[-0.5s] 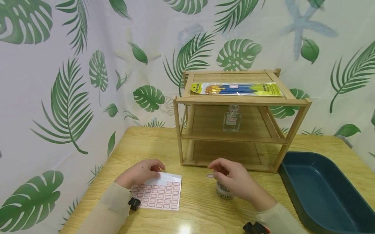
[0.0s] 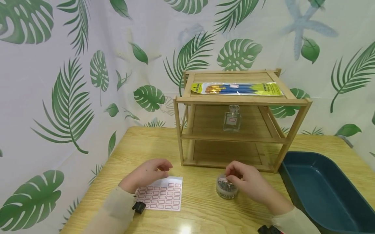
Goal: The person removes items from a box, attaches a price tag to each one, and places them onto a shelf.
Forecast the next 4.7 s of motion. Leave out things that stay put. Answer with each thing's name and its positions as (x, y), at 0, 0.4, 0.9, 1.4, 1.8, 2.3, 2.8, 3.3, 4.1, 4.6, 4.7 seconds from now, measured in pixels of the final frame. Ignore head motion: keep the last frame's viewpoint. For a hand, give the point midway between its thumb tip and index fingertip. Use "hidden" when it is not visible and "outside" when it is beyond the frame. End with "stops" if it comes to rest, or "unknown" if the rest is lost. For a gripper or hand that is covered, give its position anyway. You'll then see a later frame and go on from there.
small red-bordered price sticker: (223, 179) (228, 183) (231, 193) (229, 198) (227, 198) (228, 198) hidden hidden hidden hidden hidden
left hand: (177, 166) (192, 170) (210, 174) (227, 179) stops
right hand: (228, 171) (233, 176) (236, 186) (235, 192) (234, 191) (234, 191) (231, 177) (228, 177) (231, 180) stops

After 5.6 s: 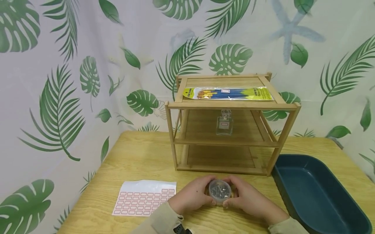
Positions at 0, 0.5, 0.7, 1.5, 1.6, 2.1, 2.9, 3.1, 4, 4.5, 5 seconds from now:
small round clear container of metal pins: (220, 192) (220, 192) (220, 192) (220, 193) (220, 193) (220, 193) (220, 193) (220, 188) (218, 155) (219, 152) hidden
small red-bordered price sticker: hidden hidden hidden hidden hidden hidden hidden (218, 198) (216, 163) (216, 159) hidden
left hand: (221, 184) (221, 180) (217, 172) (179, 137) (177, 134) (177, 120) stops
right hand: (224, 185) (224, 184) (224, 184) (224, 185) (224, 185) (224, 185) (224, 183) (224, 178) (223, 149) (224, 147) unknown

